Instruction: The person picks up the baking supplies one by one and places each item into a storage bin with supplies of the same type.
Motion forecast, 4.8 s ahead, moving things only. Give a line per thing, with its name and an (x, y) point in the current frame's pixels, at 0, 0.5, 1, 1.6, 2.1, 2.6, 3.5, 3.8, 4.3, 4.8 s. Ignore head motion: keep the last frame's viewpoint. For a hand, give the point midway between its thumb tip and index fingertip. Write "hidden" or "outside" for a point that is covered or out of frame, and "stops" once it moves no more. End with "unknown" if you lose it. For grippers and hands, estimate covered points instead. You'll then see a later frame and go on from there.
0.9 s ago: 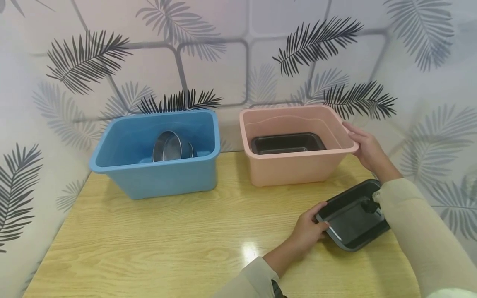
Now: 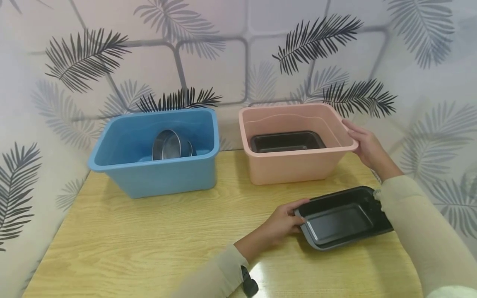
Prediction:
dark gray rectangular loaf pan: (342, 219) (330, 219) (313, 214) (303, 201) (302, 186) (296, 156) (288, 128) (287, 132) (289, 136) (290, 136)
left hand: (304, 205) (290, 203) (273, 198) (262, 184) (259, 170) (252, 144) (254, 118) (256, 120) (265, 123) (267, 124)

